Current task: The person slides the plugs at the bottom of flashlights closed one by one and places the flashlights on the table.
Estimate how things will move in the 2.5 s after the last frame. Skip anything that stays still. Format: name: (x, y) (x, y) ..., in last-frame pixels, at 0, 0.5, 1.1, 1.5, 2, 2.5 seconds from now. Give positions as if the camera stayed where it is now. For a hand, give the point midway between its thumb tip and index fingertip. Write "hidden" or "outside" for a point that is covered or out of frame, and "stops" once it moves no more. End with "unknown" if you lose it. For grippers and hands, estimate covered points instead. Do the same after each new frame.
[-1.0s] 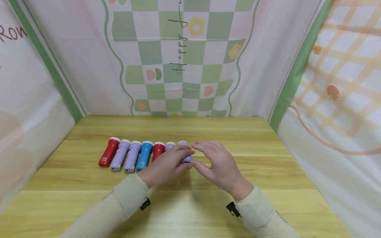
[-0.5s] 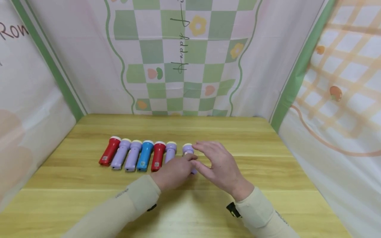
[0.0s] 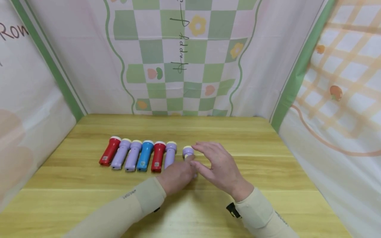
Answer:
left hand: (204, 170) (201, 165) (201, 165) (198, 166) (195, 166) (193, 165)

